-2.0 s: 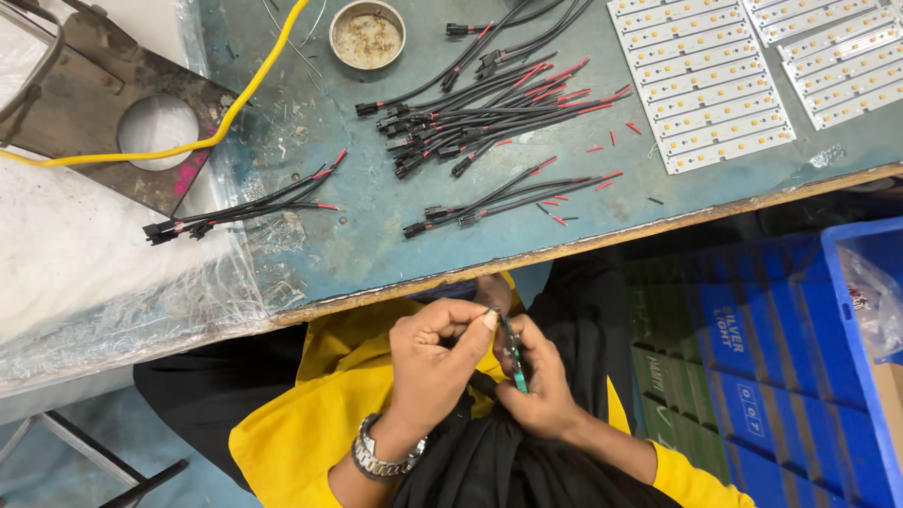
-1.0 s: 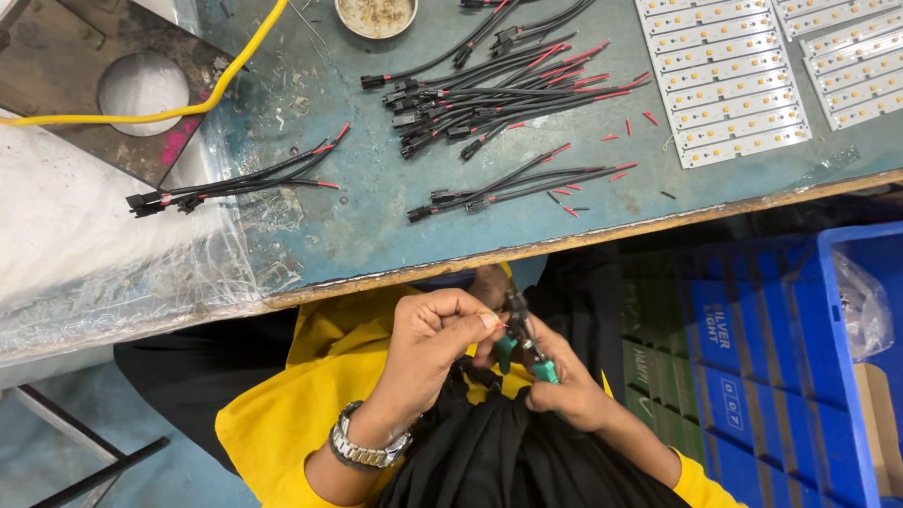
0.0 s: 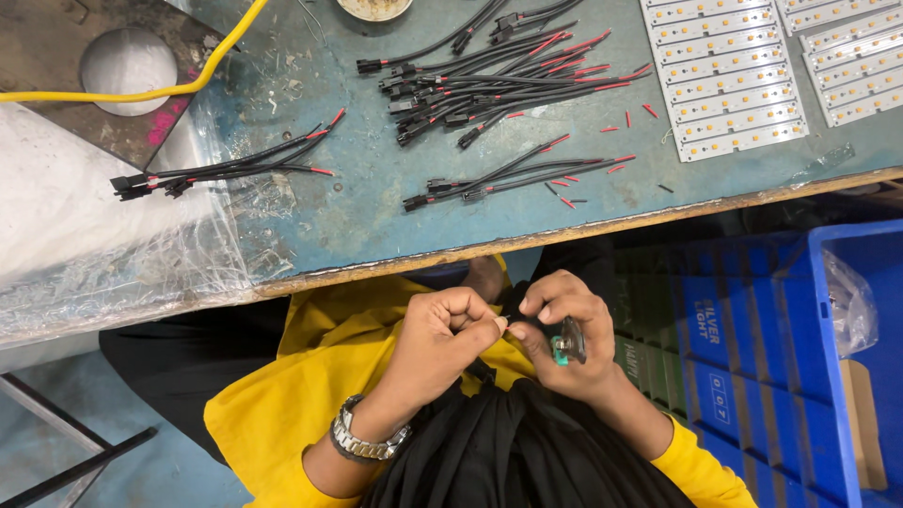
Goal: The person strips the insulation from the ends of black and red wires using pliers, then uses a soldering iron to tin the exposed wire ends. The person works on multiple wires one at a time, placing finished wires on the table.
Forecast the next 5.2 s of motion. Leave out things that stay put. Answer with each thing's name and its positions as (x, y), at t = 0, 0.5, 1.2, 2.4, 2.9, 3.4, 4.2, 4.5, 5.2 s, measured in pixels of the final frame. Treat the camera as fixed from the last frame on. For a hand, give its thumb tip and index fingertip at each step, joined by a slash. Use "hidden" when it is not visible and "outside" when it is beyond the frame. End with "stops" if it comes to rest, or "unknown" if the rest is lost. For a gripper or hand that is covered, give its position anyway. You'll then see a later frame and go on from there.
green-handled wire stripper pliers: (567, 340) (525, 325) (519, 329) (530, 315) (530, 327) (529, 333) (788, 273) (678, 269) (630, 287)
black and red connector wire: (476, 358) (477, 348) (479, 342) (487, 323) (484, 341) (482, 348) (459, 324) (467, 306) (290, 95)
left hand: (499, 323)/(487, 339) (494, 310)/(499, 317) (493, 298)/(492, 309) (503, 287)/(503, 296) (497, 301)/(498, 308) (494, 310)/(495, 319) (474, 295)/(464, 312) (501, 301)/(499, 309) (504, 115)/(500, 94)
right hand: (510, 325)/(546, 312) (522, 378)/(502, 298) (518, 375)/(488, 311) (536, 356)/(503, 310) (535, 361)/(511, 325) (539, 364)/(521, 338) (783, 257)/(804, 233) (652, 316)/(650, 244) (654, 300)/(595, 277)

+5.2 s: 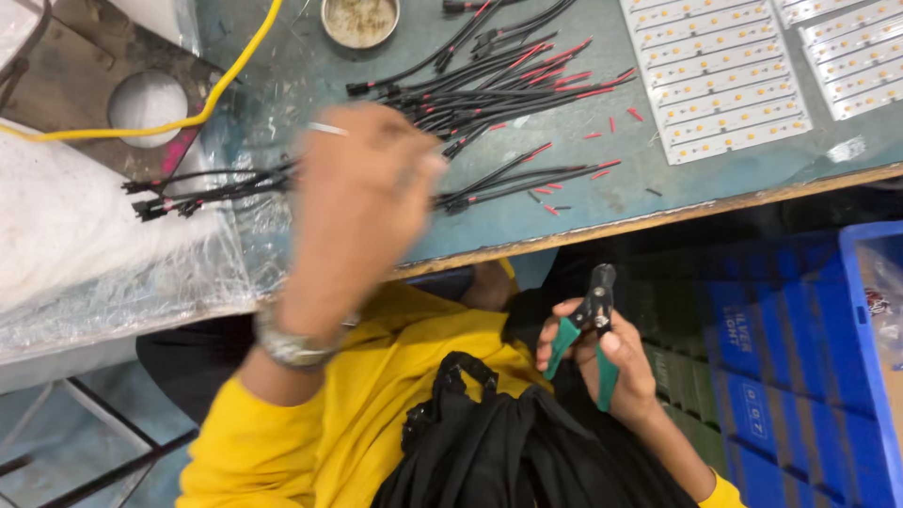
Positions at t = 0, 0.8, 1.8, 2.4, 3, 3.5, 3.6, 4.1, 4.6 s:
green-handled wire stripper pliers: (593, 325) (594, 355) (531, 332) (515, 322) stops
black and red connector wire: (494, 175) (458, 310) (447, 316) (448, 321) (456, 318) stops
left hand: (434, 168)/(427, 149) (504, 299)/(501, 289) (472, 299)/(477, 286) (472, 298)/(472, 302) (483, 295)/(482, 290) stops
right hand: (613, 341)/(562, 312) (560, 364)/(567, 324) (516, 368)/(506, 314) (502, 362)/(489, 305) (504, 370)/(489, 298) (505, 341)/(490, 303) (505, 341)/(492, 307) (506, 336)/(502, 314) (514, 346)/(509, 328)

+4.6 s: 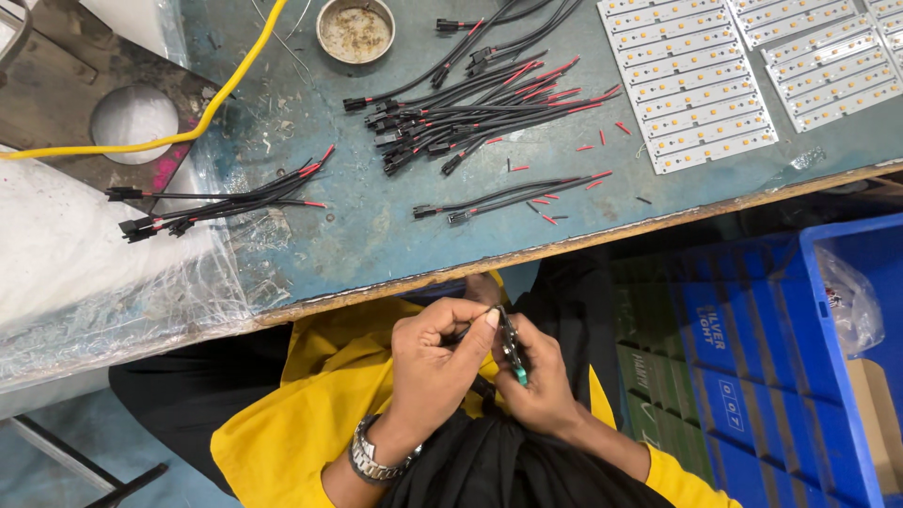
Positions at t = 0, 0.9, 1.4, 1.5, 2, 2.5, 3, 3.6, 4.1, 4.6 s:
green-handled wire stripper pliers: (511, 347) (519, 358) (515, 372) (515, 373) (519, 371) (521, 371) (538, 385) (638, 320) (597, 349) (577, 362)
black and red connector wire: (454, 339) (465, 379) (461, 380) (461, 380) (468, 380) (469, 381) (473, 384) (437, 387) (212, 207) (208, 227)
left hand: (488, 321)/(488, 320) (486, 347)/(491, 357) (482, 345)/(485, 360) (484, 346)/(487, 359) (486, 349)/(491, 360) (489, 350)/(490, 360) (502, 376)/(506, 381) (472, 384)/(466, 386) (269, 206)/(258, 204) (508, 232)/(504, 221)
right hand: (511, 370)/(506, 352) (530, 409)/(487, 351) (528, 420)/(482, 371) (528, 415)/(484, 371) (524, 403)/(495, 369) (528, 397)/(511, 372) (541, 415)/(521, 380) (636, 363)/(614, 289) (628, 349)/(575, 327) (616, 373)/(552, 335)

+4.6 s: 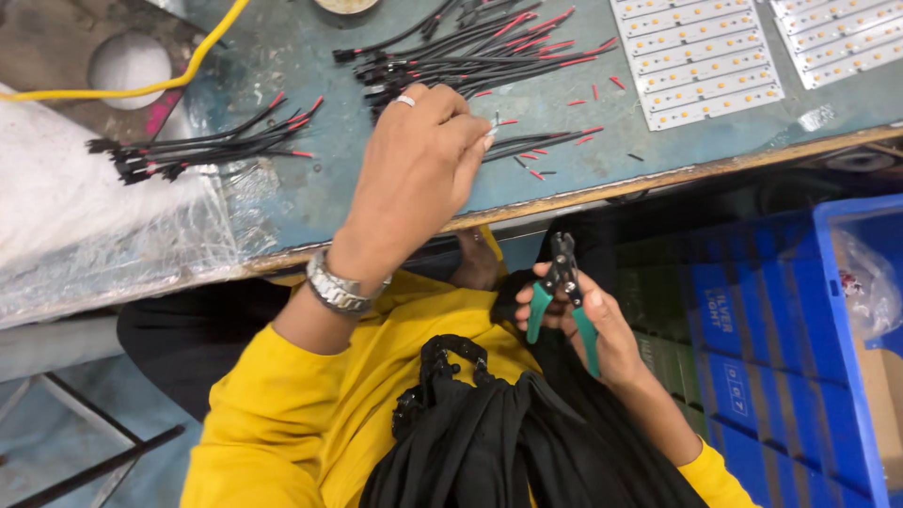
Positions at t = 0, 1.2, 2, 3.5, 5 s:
green-handled wire stripper pliers: (562, 289) (550, 344) (533, 315) (500, 315) (507, 316)
black and red connector wire: (525, 147) (439, 320) (442, 313) (444, 306) (454, 325)
left hand: (489, 141)/(485, 130) (464, 305)/(472, 295) (466, 291)/(470, 287) (471, 285)/(474, 286) (471, 290)/(471, 302)
right hand: (597, 295)/(540, 268) (526, 353)/(527, 315) (517, 348)/(512, 301) (488, 335)/(489, 313) (522, 359)/(479, 319)

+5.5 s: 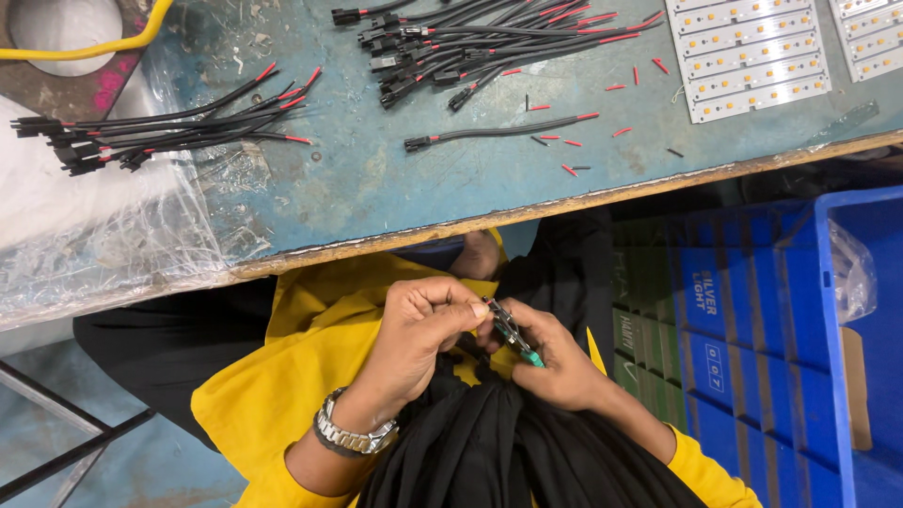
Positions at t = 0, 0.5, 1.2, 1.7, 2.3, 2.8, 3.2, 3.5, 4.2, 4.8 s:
green-handled wire stripper pliers: (511, 333) (512, 332) (591, 302) (598, 278) (553, 308) (571, 305) (591, 340) (549, 357) (506, 317) (504, 314)
black and red connector wire: (454, 336) (457, 337) (439, 334) (425, 328) (195, 78) stops
black and red connector wire: (502, 131) (502, 131) (502, 131) (502, 131) (502, 131) (523, 105) (448, 309) (440, 312) (437, 312) (443, 309)
left hand: (477, 309)/(480, 318) (477, 310)/(480, 314) (462, 319)/(459, 326) (466, 319)/(464, 327) (492, 128)/(497, 103) (593, 100)/(597, 93) (496, 293)/(496, 289) (474, 302)/(478, 297) (473, 293)/(475, 291) (480, 287)/(481, 284)
right hand: (521, 368)/(484, 332) (520, 362)/(498, 336) (572, 327)/(569, 285) (593, 317)/(569, 267) (556, 315)/(522, 298) (559, 325)/(540, 297) (552, 352)/(556, 320) (527, 364)/(515, 333) (499, 359)/(479, 310) (506, 336)/(495, 313)

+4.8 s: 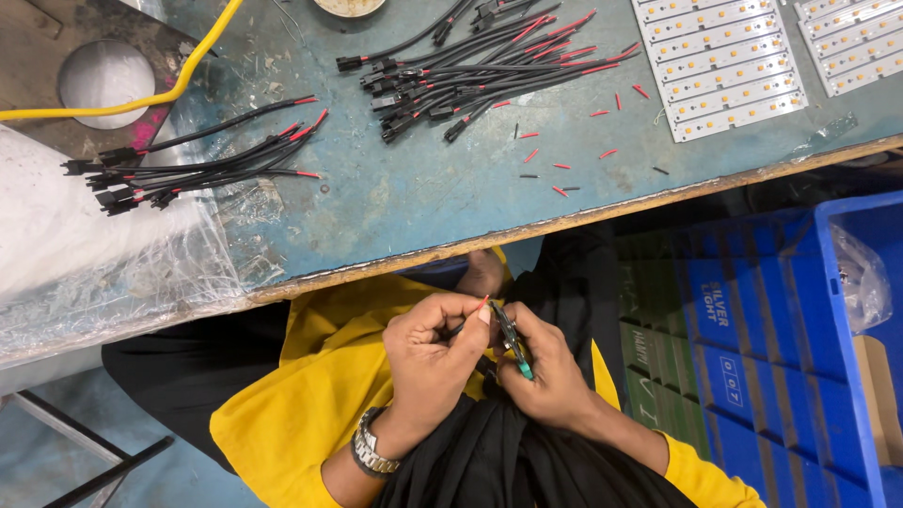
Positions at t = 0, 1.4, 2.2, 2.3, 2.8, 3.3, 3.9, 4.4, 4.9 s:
green-handled wire stripper pliers: (509, 339) (514, 334) (513, 339) (513, 338) (512, 337) (512, 337) (527, 363) (688, 263) (481, 143)
black and red connector wire: (449, 334) (457, 350) (459, 349) (458, 349) (457, 350) (457, 353) (452, 364) (434, 353) (340, 378)
left hand: (482, 314)/(484, 311) (477, 324)/(485, 328) (476, 316)/(479, 322) (475, 317)/(476, 323) (472, 318)/(476, 322) (472, 321)/(474, 325) (480, 357)/(481, 362) (461, 351)/(466, 349) (338, 391)/(352, 371)
right hand: (512, 360)/(500, 338) (532, 382)/(486, 339) (524, 369)/(488, 342) (523, 363)/(491, 337) (521, 361)/(500, 341) (524, 363)/(504, 344) (536, 384)/(517, 354) (651, 308)/(658, 246) (463, 196)/(448, 101)

